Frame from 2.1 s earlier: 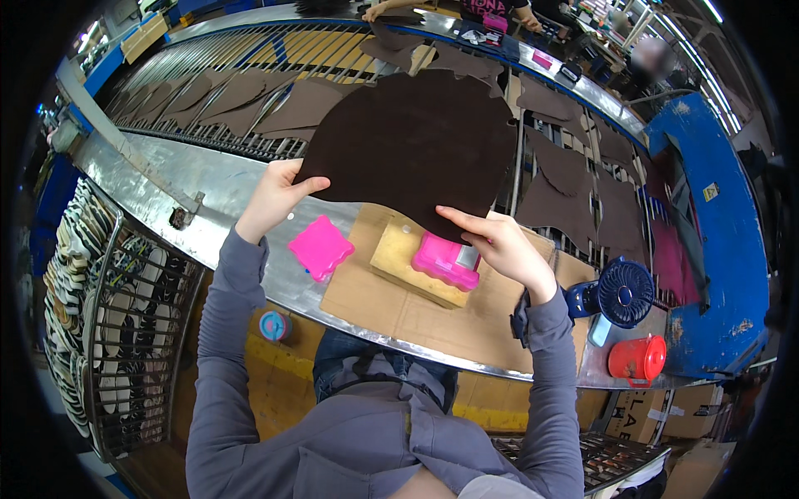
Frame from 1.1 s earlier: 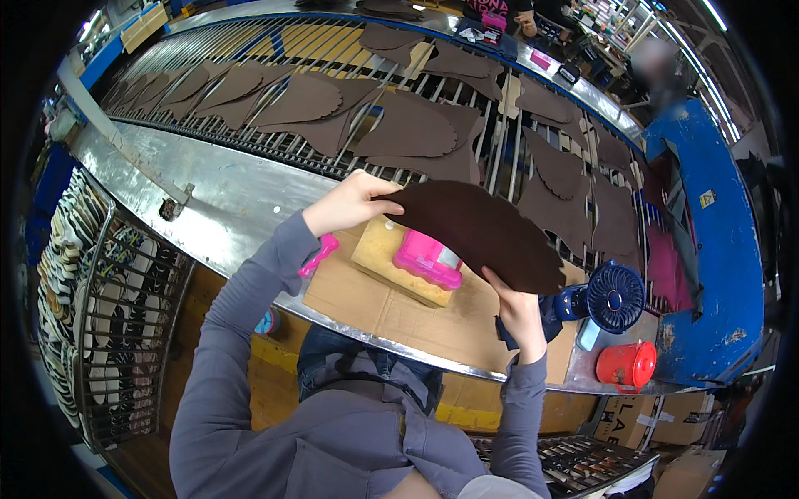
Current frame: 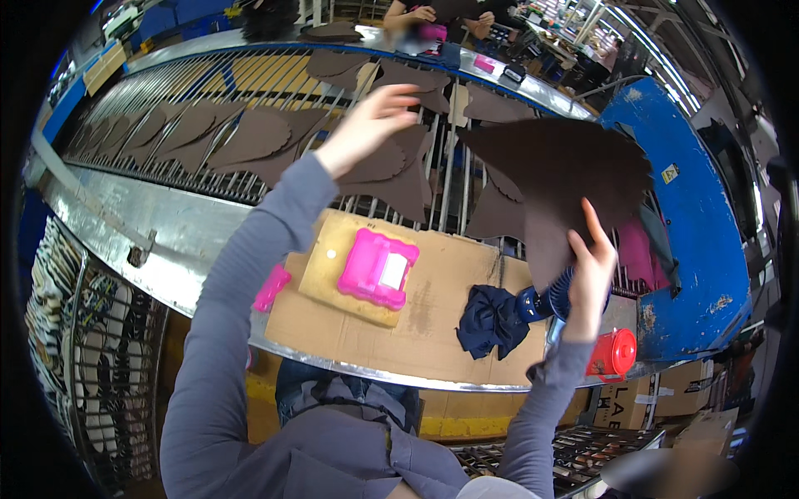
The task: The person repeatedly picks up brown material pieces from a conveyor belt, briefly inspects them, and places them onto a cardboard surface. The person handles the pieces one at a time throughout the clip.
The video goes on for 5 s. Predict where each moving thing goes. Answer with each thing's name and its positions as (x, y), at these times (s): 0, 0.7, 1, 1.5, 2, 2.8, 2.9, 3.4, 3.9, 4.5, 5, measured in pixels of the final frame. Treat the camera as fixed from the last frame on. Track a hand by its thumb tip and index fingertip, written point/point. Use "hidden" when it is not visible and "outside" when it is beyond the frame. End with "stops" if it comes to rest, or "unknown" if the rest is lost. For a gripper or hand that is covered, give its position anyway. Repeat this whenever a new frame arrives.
brown scalloped material piece: (568, 177) (499, 185) (515, 194) stops
large brown flared material piece: (401, 191) (401, 191) (400, 188) (398, 192) (291, 150) (199, 261) (206, 262) (186, 165) (315, 183) (364, 207) (442, 272)
large brown notched material piece: hidden hidden hidden hidden (314, 130) (274, 286) (275, 288) (207, 249) stops
brown scalloped material piece: (385, 160) (364, 160) (367, 163) (379, 164) (291, 148) hidden hidden hidden hidden hidden hidden
left hand: (412, 125)/(416, 98) (325, 171)/(313, 167) (347, 175)/(328, 165) (362, 170)/(353, 169) (263, 155)/(265, 140) (200, 311)/(182, 308) (203, 308)/(185, 307) (180, 225)/(185, 209) (243, 205)/(247, 193) (275, 212)/(285, 199) (347, 239)/(375, 230)
right hand: (570, 237)/(584, 203) (494, 210)/(504, 201) (477, 182)/(485, 173) (416, 171)/(418, 168) (358, 127)/(353, 107) (487, 251)/(477, 233) (478, 258)/(468, 238) (376, 247)/(357, 207) (391, 256)/(371, 243) (425, 279)/(402, 261) (459, 312)/(445, 298)

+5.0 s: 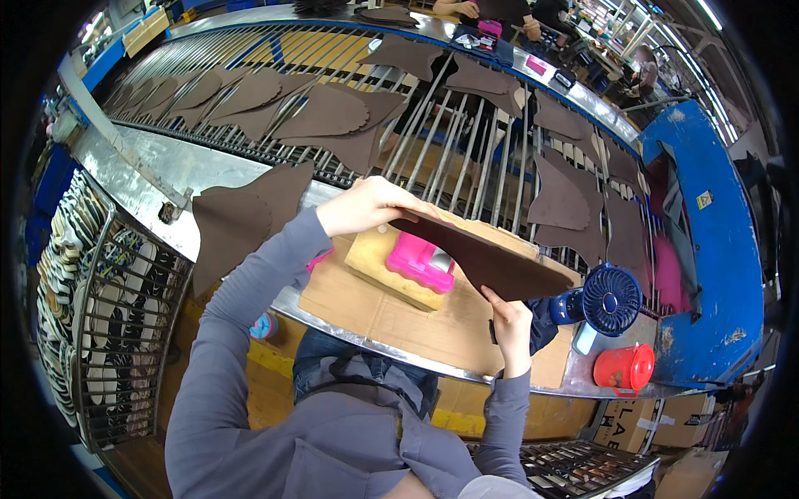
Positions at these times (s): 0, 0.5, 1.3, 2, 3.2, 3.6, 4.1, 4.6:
large brown flared material piece: (493, 259) (551, 308) (535, 118) (518, 160) (507, 176) stops
large brown notched material piece: (247, 216) (247, 216) (247, 216) (247, 216) (247, 216) (255, 220) (189, 161) (422, 137)
left hand: (402, 215)/(431, 210) (485, 265)/(510, 269) (461, 133)/(465, 121) (472, 174)/(474, 169) (293, 172)/(292, 159) (234, 267)/(199, 251) (183, 215)/(172, 200) (299, 181)/(295, 162)
right hand: (497, 304)/(486, 288) (568, 354)/(566, 339) (617, 267)/(619, 244) (577, 356)/(582, 341) (562, 337)/(561, 324) (540, 306)/(537, 292) (401, 316)/(385, 295) (465, 233)/(449, 208)

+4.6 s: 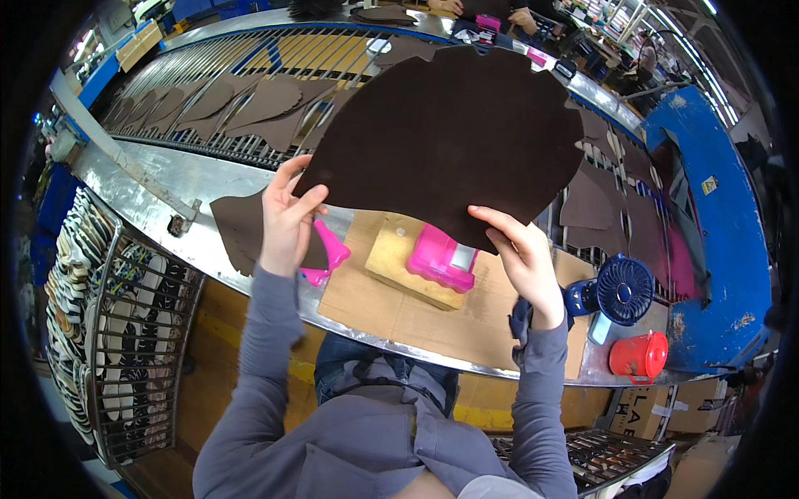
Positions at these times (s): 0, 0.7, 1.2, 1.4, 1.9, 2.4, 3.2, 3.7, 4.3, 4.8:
large brown notched material piece: (447, 143) (423, 159) (502, 243) (531, 269) (607, 242) (508, 176) (513, 182) stops
brown scalloped material piece: (242, 226) (242, 226) (242, 226) (242, 226) (242, 226) (242, 226) (242, 226) (273, 223) (257, 191) (423, 147)
left hand: (318, 189)/(313, 170) (318, 182)/(313, 170) (407, 217)/(408, 205) (444, 231)/(450, 220) (522, 239)/(514, 229) (463, 183)/(463, 173) (246, 187)/(248, 176) (252, 259)/(227, 246) (232, 188)/(224, 181) (347, 184)/(328, 116)
right hand: (488, 235)/(472, 211) (469, 233)/(450, 214) (519, 288)/(506, 271) (525, 308)/(520, 292) (626, 294)/(629, 281) (541, 208)/(535, 194) (560, 202)/(562, 196) (572, 236)/(569, 223) (539, 256)/(535, 235) (483, 219)/(468, 201)

